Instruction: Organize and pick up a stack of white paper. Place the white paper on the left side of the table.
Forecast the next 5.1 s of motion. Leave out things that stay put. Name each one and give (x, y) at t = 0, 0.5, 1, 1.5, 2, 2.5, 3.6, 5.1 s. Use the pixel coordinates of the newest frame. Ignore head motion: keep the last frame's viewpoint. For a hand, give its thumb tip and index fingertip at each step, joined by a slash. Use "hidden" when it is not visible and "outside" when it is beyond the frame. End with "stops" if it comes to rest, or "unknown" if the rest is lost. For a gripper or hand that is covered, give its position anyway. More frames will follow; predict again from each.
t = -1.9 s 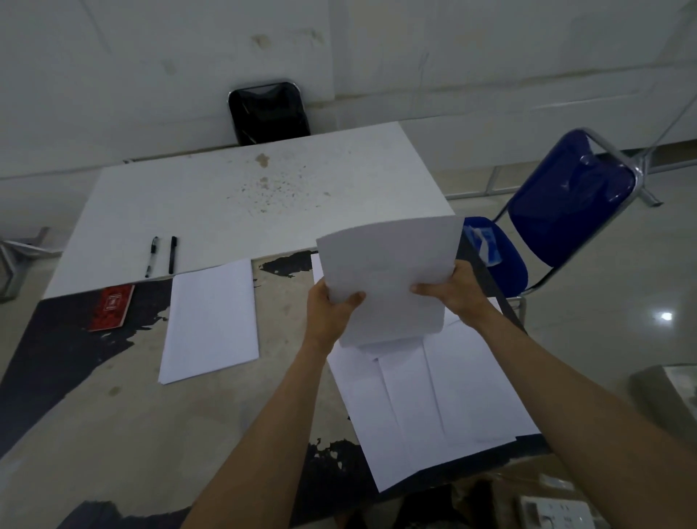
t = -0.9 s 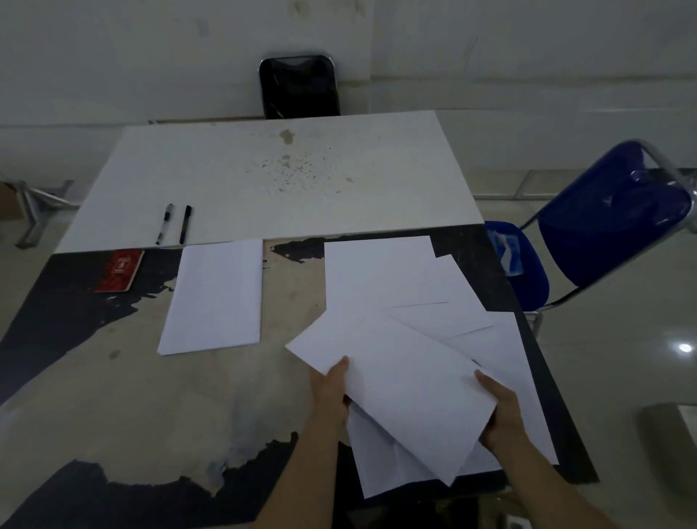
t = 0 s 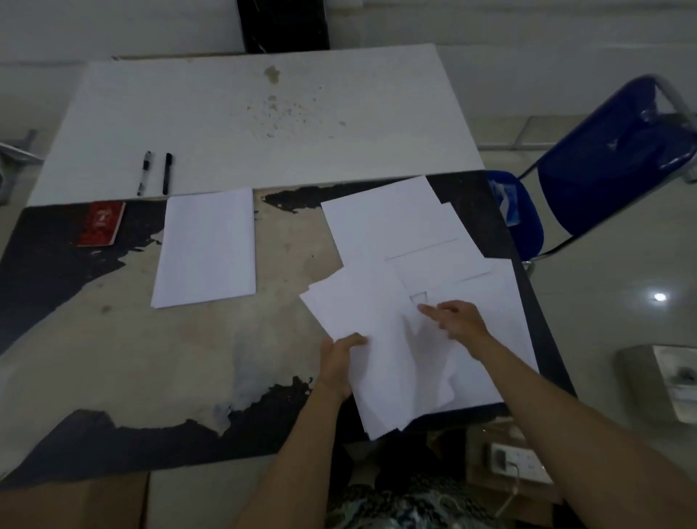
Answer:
first bundle of white paper: (372, 344) (359, 358) (368, 276) (380, 251) (381, 251) (384, 176) (364, 166) (211, 248)
left hand: (370, 338)/(364, 331) (346, 339)/(356, 325) (372, 225)/(369, 213) (386, 216)/(385, 193) (387, 221)/(383, 208) (348, 190)/(354, 171) (328, 163)/(319, 149) (183, 237)/(155, 218)
right hand: (417, 307)/(435, 310) (392, 310)/(389, 326) (400, 278)/(411, 283) (395, 246)/(424, 270) (383, 252)/(401, 254) (394, 206)/(404, 184) (378, 188)/(381, 174) (223, 296)/(219, 215)

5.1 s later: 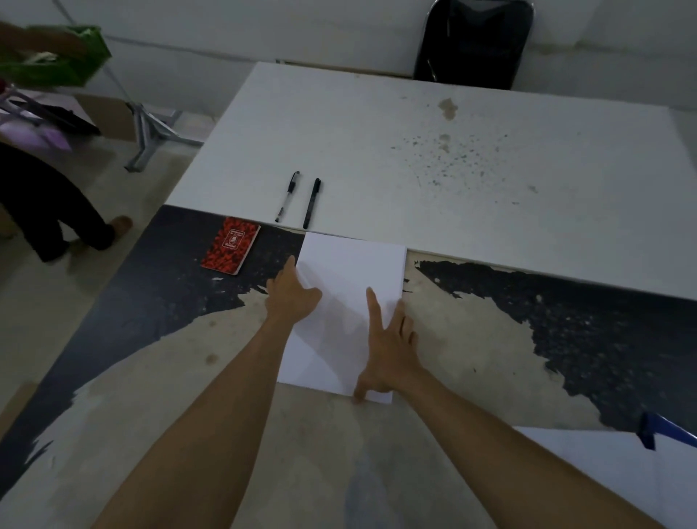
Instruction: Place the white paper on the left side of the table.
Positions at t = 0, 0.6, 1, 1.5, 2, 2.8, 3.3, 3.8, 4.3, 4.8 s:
second stack of white paper: (621, 474) (621, 474) (621, 474) outside outside outside (596, 471) (611, 389) (609, 404) (619, 398)
left hand: (316, 292)/(289, 257) (362, 317)/(325, 272) (524, 466)/(451, 393) outside/(524, 513) outside/(548, 519) outside outside/(594, 503) (693, 522)/(606, 386) (636, 472)/(598, 405) (630, 451)/(609, 399)
right hand: (350, 395)/(375, 287) (381, 386)/(425, 302) (570, 498)/(619, 409) outside outside outside outside outside outside outside

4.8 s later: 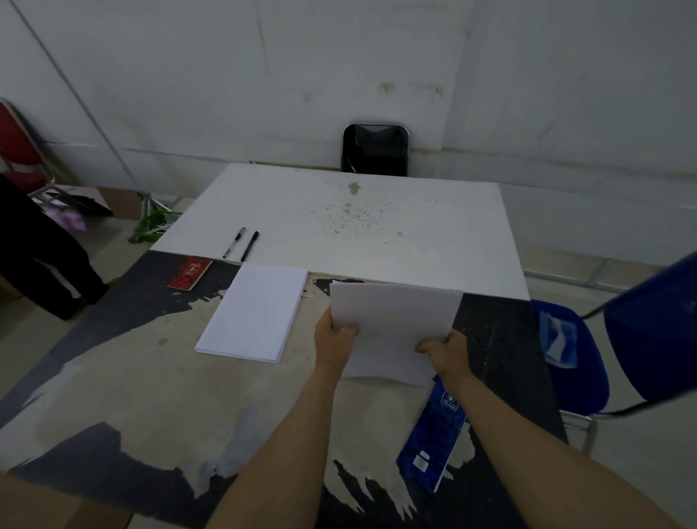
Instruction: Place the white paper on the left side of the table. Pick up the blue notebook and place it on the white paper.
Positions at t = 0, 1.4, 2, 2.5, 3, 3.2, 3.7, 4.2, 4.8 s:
second stack of white paper: (392, 330) (255, 305) (257, 306) stops
blue spiral notebook: (438, 428) (438, 428) (438, 428) (438, 428) (446, 402) (446, 396) (436, 363) (354, 304) (212, 271)
left hand: (356, 332)/(356, 312) (227, 298)/(230, 287) (246, 301)/(227, 274) (358, 351)/(329, 304) (459, 447)/(422, 395) (455, 439)/(422, 384) (426, 349)/(402, 321) (370, 299)/(356, 293) (229, 289)/(186, 278)
right hand: (417, 351)/(418, 337) (279, 307)/(288, 302) (274, 304)/(302, 291) (370, 340)/(406, 315) (434, 408)/(455, 372) (437, 410)/(457, 372) (426, 316)/(414, 332) (360, 296)/(366, 283) (221, 271)/(233, 261)

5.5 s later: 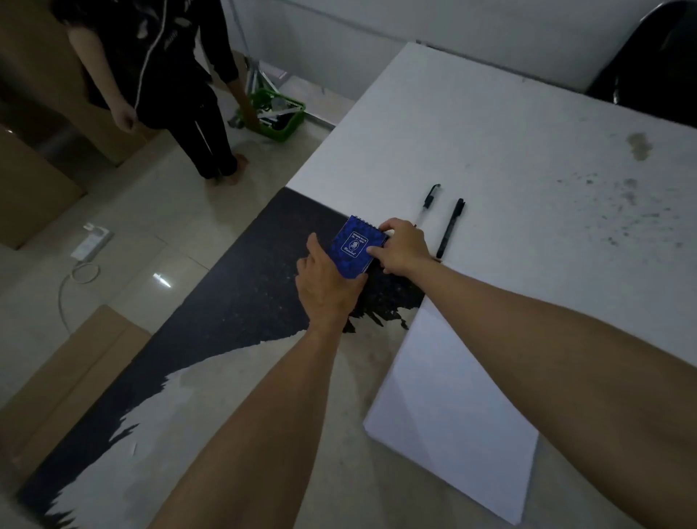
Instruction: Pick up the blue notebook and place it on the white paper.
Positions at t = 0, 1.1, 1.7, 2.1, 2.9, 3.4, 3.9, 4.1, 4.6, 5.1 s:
second stack of white paper: (463, 404) (463, 404) (473, 384) (468, 370) (478, 375) (551, 331) (535, 327) (537, 323) (485, 385) (418, 392)
left hand: (367, 269)/(310, 235) (511, 332)/(445, 233) (472, 392)/(436, 305) (443, 375)/(398, 324) (430, 372)/(444, 351) (482, 336)/(494, 320) (509, 339)/(489, 313) (516, 331)/(489, 303) (479, 389)/(467, 312) (407, 383)/(404, 323)
right hand: (365, 250)/(377, 233) (523, 332)/(563, 272) (507, 395)/(586, 361) (491, 414)/(543, 406) (532, 430)/(534, 411) (588, 411)/(627, 372) (567, 377)/(602, 357) (565, 365)/(606, 350) (527, 405)/(592, 350) (440, 421)/(465, 359)

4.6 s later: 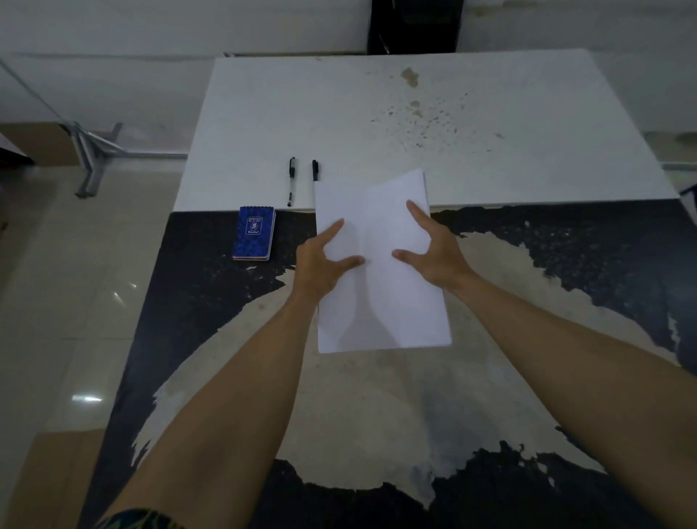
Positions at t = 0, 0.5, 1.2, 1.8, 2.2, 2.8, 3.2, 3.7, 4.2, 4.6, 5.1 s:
second stack of white paper: (379, 265) (341, 296) (334, 306) (337, 304) (290, 314) (273, 286) (268, 281) (259, 281) (256, 273) (258, 272) (281, 260)
blue spiral notebook: (254, 232) (254, 232) (250, 225) (250, 222) (251, 212) (248, 220) (249, 227) (248, 230) (231, 226) (232, 222) (247, 201)
left hand: (365, 260)/(340, 222) (329, 287)/(311, 254) (273, 243)/(240, 220) (269, 234)/(226, 209) (266, 214)/(223, 197) (269, 234)/(231, 212) (271, 243)/(233, 221) (241, 232)/(211, 232) (231, 244)/(235, 237) (233, 241)/(233, 223) (243, 220)/(236, 195)
right hand: (395, 254)/(412, 205) (358, 295)/(354, 252) (350, 300)/(348, 260) (349, 298)/(347, 257) (299, 310)/(288, 267) (291, 260)/(312, 240) (290, 252)/(298, 236) (286, 253)/(287, 236) (286, 250)/(286, 230) (291, 247)/(293, 228) (316, 232)/(317, 209)

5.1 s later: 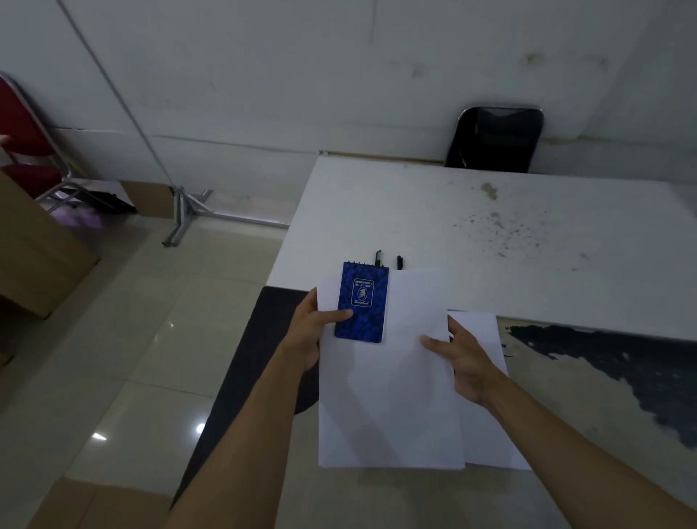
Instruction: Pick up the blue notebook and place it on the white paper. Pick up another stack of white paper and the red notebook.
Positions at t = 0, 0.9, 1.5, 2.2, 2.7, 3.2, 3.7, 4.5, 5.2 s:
second stack of white paper: (388, 366) (576, 395) outside outside outside outside outside outside outside
blue spiral notebook: (362, 302) (519, 313) (689, 372) outside outside stops
left hand: (355, 318)/(347, 291) (503, 328)/(498, 314) (679, 385)/(658, 372) outside/(678, 355) (694, 361)/(665, 332) (687, 366)/(666, 336) (693, 362)/(664, 335) outside/(674, 360) (461, 365)/(399, 346)
right hand: (420, 339)/(420, 316) (581, 369)/(574, 342) outside outside outside (696, 367)/outside outside outside (505, 344)/(534, 317)

